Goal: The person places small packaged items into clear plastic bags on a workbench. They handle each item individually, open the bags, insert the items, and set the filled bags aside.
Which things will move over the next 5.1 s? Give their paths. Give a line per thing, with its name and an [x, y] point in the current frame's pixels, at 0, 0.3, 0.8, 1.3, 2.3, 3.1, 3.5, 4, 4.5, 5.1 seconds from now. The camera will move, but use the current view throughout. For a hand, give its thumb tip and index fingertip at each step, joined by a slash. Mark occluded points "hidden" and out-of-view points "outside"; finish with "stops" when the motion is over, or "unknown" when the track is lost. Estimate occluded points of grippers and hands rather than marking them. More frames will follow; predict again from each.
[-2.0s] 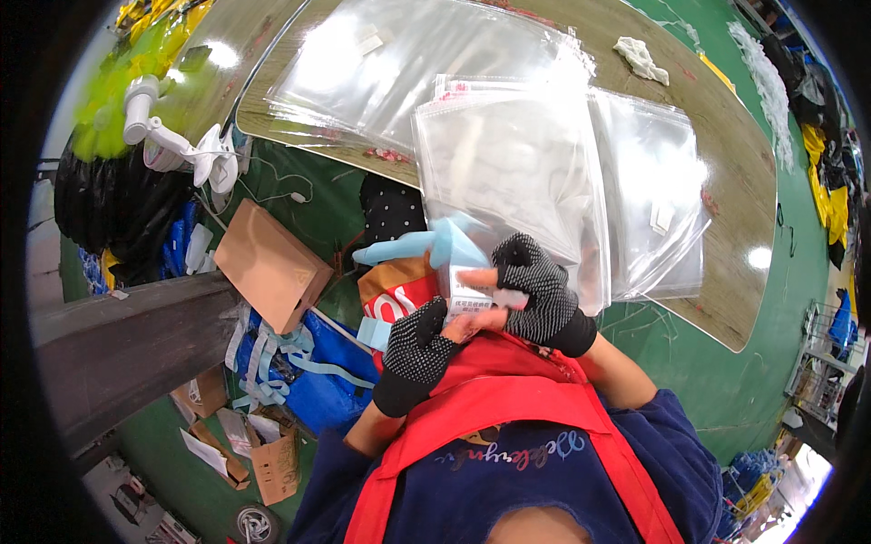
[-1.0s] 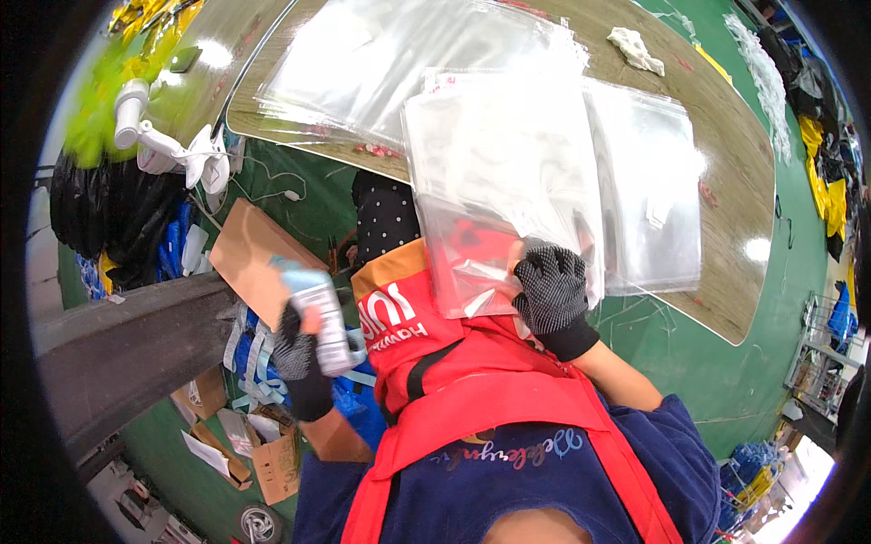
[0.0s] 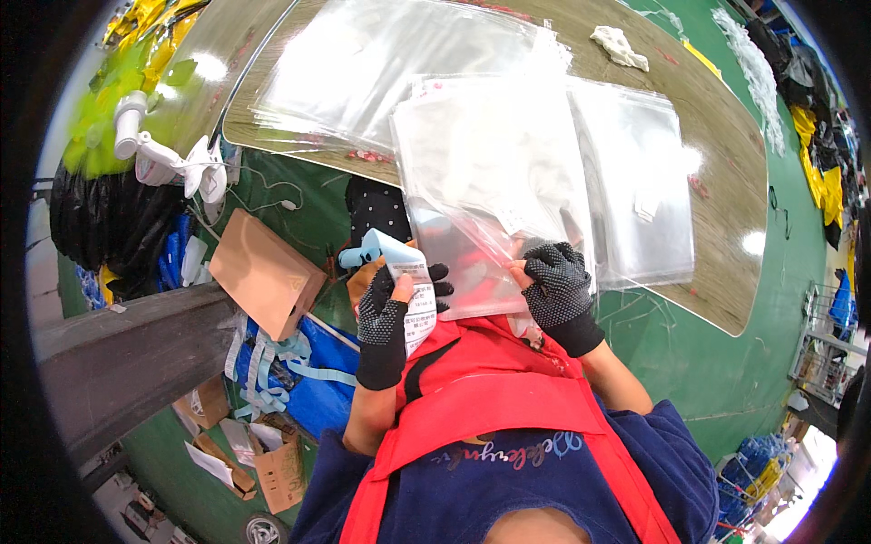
strip of white labels on blue backing: [412, 286] [457, 273] [454, 298] [345, 315] [459, 274] [339, 301] [376, 296] [439, 273] [443, 302] [206, 356]
clear plastic bag: [491, 201] [603, 173] [630, 184] [630, 184] hidden hidden hidden hidden hidden hidden
clear plastic bag: hidden [486, 200] [486, 200] [486, 200] [638, 183] [629, 178] [629, 178] hidden hidden hidden
clear plastic bag: hidden hidden hidden hidden [487, 200] [487, 200] [486, 201] [637, 185] [630, 182] [630, 182]
left hand: [410, 278]/[420, 252] [456, 277]/[464, 273] [454, 323]/[454, 304] [329, 322]/[332, 309] [453, 281]/[466, 273] [332, 298]/[343, 282] [369, 286]/[382, 267] [435, 276]/[450, 269] [457, 320]/[462, 304] [204, 357]/[207, 352]
right hand: [515, 271]/[523, 269] [681, 255]/[690, 256] [471, 314]/[466, 286] [514, 227]/[521, 211] [582, 297]/[596, 268] [504, 244]/[510, 220] [501, 270]/[507, 260] [683, 300]/[693, 276] [470, 307]/[464, 290] [496, 288]/[509, 252]

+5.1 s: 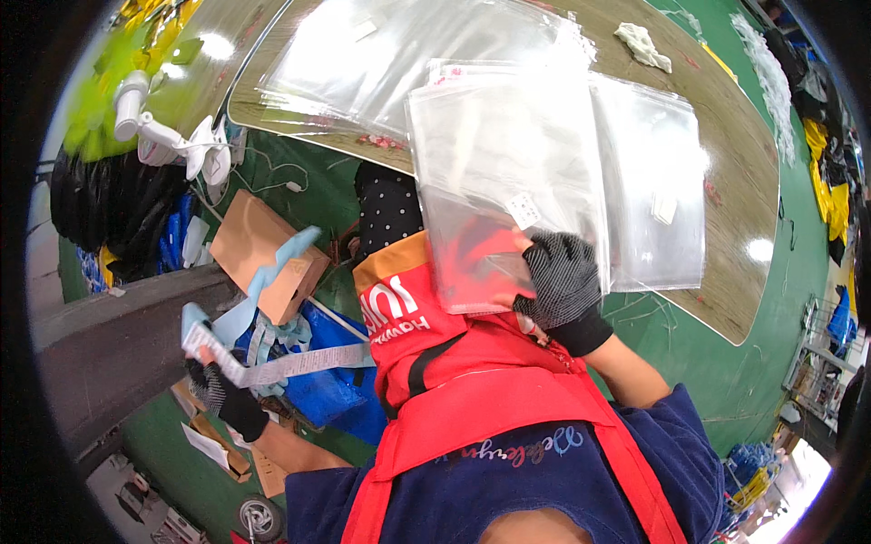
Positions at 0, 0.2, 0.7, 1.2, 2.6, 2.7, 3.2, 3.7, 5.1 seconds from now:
strip of white labels on blue backing: [207, 343] [318, 303] [421, 287] [475, 263] [420, 268] [423, 271] [459, 255] [461, 296] [449, 259]
clear plastic bag: [506, 193] [502, 195] [508, 192] [659, 192] [650, 188] [650, 188] hidden hidden hidden
clear plastic bag: hidden hidden hidden [506, 197] [503, 195] [504, 194] [645, 181] [656, 192] hidden
clear plastic bag: hidden hidden hidden hidden hidden hidden [505, 195] [505, 195] [536, 183]
left hand: [205, 344]/[208, 338] [298, 295]/[304, 279] [428, 287]/[435, 263] [467, 271]/[475, 268] [410, 261]/[423, 242] [409, 262]/[419, 246] [456, 253]/[464, 239] [464, 320]/[466, 294] [436, 264]/[449, 246]
right hand: [507, 284]/[523, 248] [503, 268]/[511, 257] [520, 258]/[517, 251] [678, 292]/[706, 268] [524, 265]/[521, 257] [526, 266]/[524, 261] [656, 253]/[648, 246] [488, 314]/[484, 288] [600, 251]/[591, 251]

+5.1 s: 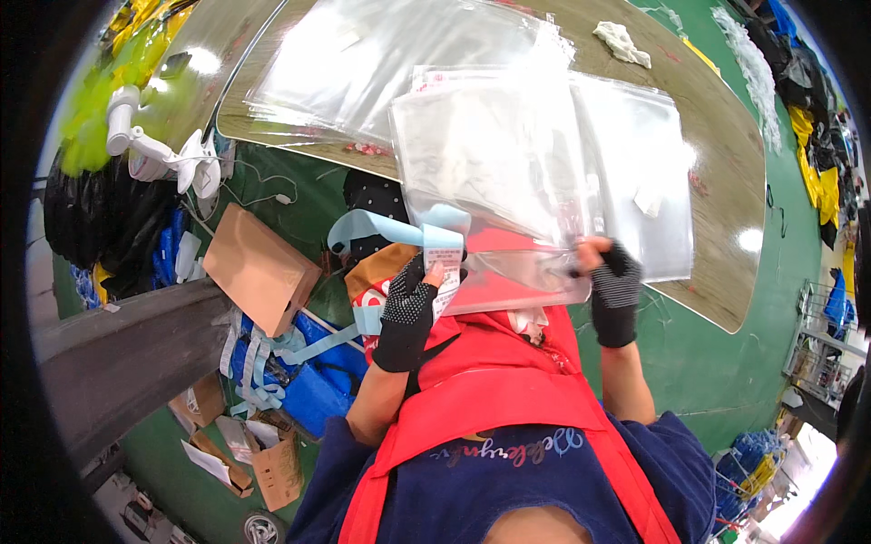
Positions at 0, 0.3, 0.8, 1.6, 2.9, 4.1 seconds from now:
strip of white labels on blue backing: [441, 261] [460, 279] [448, 296] [382, 278] [454, 295] [443, 269]
clear plastic bag: [524, 184] [636, 181] [636, 181] [636, 181] hidden hidden
clear plastic bag: hidden [491, 195] [491, 195] [492, 195] [639, 183] hidden
clear plastic bag: hidden hidden hidden hidden [495, 192] [634, 184]
left hand: [429, 266]/[441, 249] [456, 288]/[471, 278] [424, 320]/[419, 293] [373, 266]/[388, 253] [459, 315]/[461, 300] [444, 270]/[459, 260]
right hand: [589, 247]/[580, 248] [536, 295]/[545, 257] [506, 247]/[502, 240] [498, 272]/[507, 262] [476, 305]/[474, 281] [706, 279]/[720, 276]

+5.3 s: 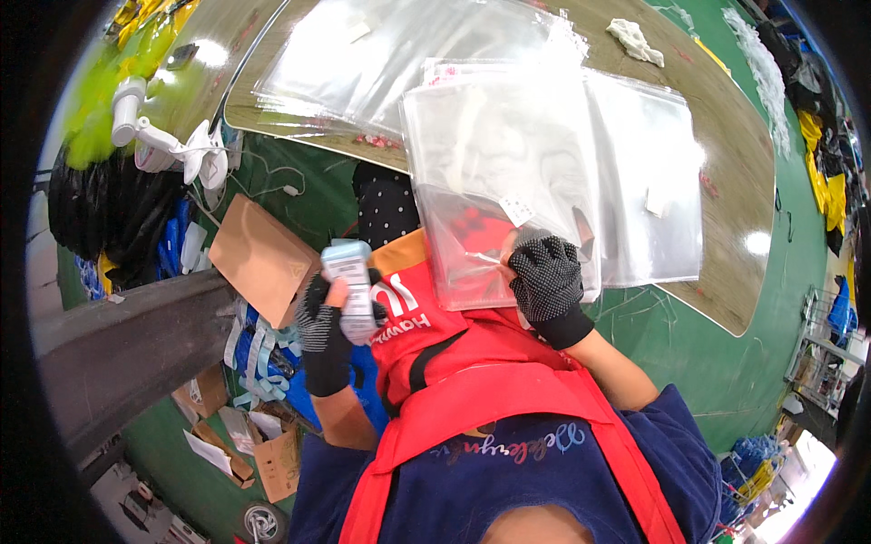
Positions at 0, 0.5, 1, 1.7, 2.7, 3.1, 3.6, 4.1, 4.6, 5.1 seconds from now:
strip of white labels on blue backing: [351, 286] [459, 257] [468, 276] [215, 362] [459, 299] [340, 291] [418, 270] [412, 285] [426, 295] [461, 294]
clear plastic bag: [499, 193] [532, 186] [647, 182] [647, 182] hidden hidden hidden hidden hidden hidden
clear plastic bag: hidden hidden hidden hidden [498, 192] [498, 192] [505, 201] [558, 179] [522, 192] [652, 182]
left hand: [340, 281]/[350, 264] [447, 253]/[458, 241] [467, 300]/[471, 283] [216, 361]/[220, 350] [466, 319]/[462, 299] [332, 280]/[343, 264] [416, 264]/[424, 257] [411, 290]/[399, 278] [423, 297]/[423, 281] [461, 291]/[471, 282]
right hand: [505, 273]/[512, 260] [588, 238]/[588, 239] [484, 295]/[482, 264] [497, 291]/[519, 255] [489, 301]/[483, 287] [500, 274]/[521, 233] [514, 262]/[517, 258] [631, 233]/[619, 228] [526, 276]/[529, 246] [685, 261]/[711, 263]

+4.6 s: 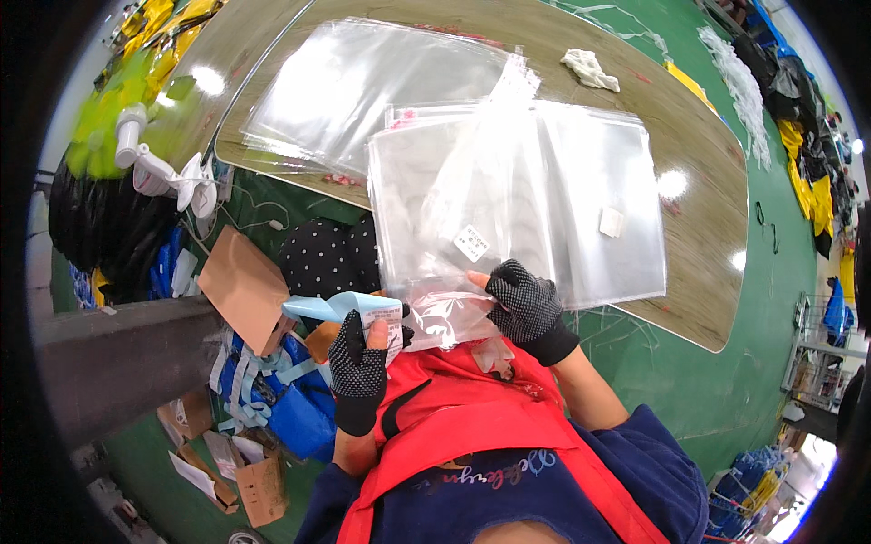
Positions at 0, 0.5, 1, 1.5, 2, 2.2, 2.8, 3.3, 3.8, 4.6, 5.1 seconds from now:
strip of white labels on blue backing: [381, 320] [410, 318] [406, 341] [424, 346] [356, 334] [377, 322] [409, 316] [405, 341] [155, 441] [402, 313] [394, 316]
clear plastic bag: [470, 224] [597, 205] [587, 199] [587, 199] [587, 199] [587, 199] hidden hidden hidden hidden hidden
clear plastic bag: hidden [457, 227] [457, 227] [457, 227] [457, 227] [457, 227] [591, 207] [581, 198] [581, 198] hidden hidden
clear plastic bag: hidden hidden hidden hidden hidden hidden [447, 226] [447, 226] [447, 226] [580, 205] [589, 202]
left hand: [377, 320]/[380, 308] [409, 315]/[421, 308] [412, 351]/[413, 340] [427, 355]/[420, 344] [353, 334]/[363, 318] [377, 318]/[387, 301] [411, 316]/[424, 308] [418, 363]/[410, 344] [195, 411]/[198, 407] [399, 309]/[413, 302] [390, 315]/[403, 309]
right hand: [477, 303]/[477, 274] [636, 279]/[664, 278] [421, 348]/[415, 323] [444, 320]/[444, 320] [444, 317]/[450, 292] [449, 305]/[449, 294] [562, 294]/[584, 267] [420, 345]/[413, 324] [471, 268]/[472, 258] [656, 273]/[679, 265] [433, 357]/[432, 325]

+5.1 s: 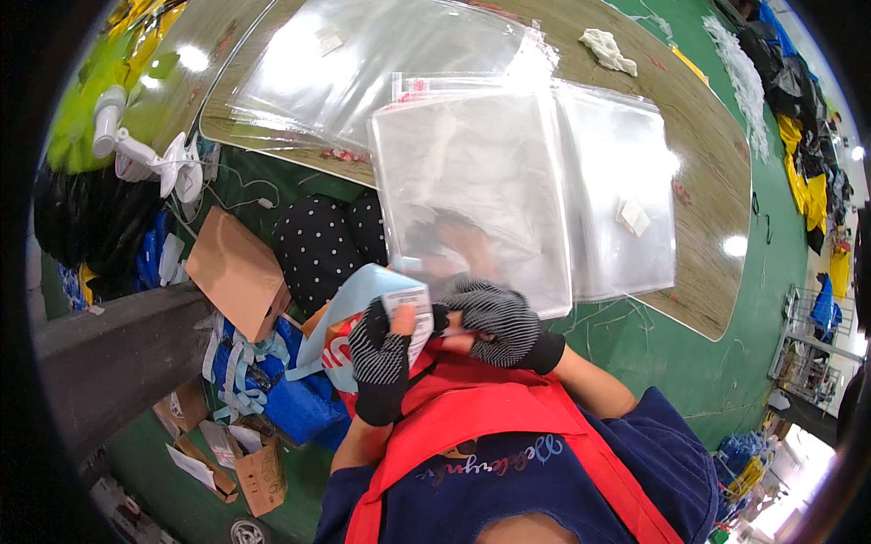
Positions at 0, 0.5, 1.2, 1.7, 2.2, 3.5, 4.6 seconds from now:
strip of white labels on blue backing: [407, 307] [422, 312] [342, 324] [406, 308] [425, 327] [397, 313] [409, 297]
clear plastic bag: [471, 204] [471, 204] [471, 204] [599, 186] [598, 190] hidden hidden
clear plastic bag: hidden hidden hidden [466, 215] [466, 215] [466, 215] [624, 198]
left hand: [404, 307]/[415, 298] [432, 342]/[425, 324] [338, 323]/[348, 306] [406, 309]/[418, 294] [431, 352]/[422, 337] [396, 319]/[408, 303] [405, 310]/[416, 294]
right hand: [449, 350]/[446, 314] [439, 331]/[431, 307] [457, 298]/[465, 259] [677, 262]/[691, 257] [440, 342]/[428, 313] [675, 286]/[670, 275] [675, 254]/[659, 250]

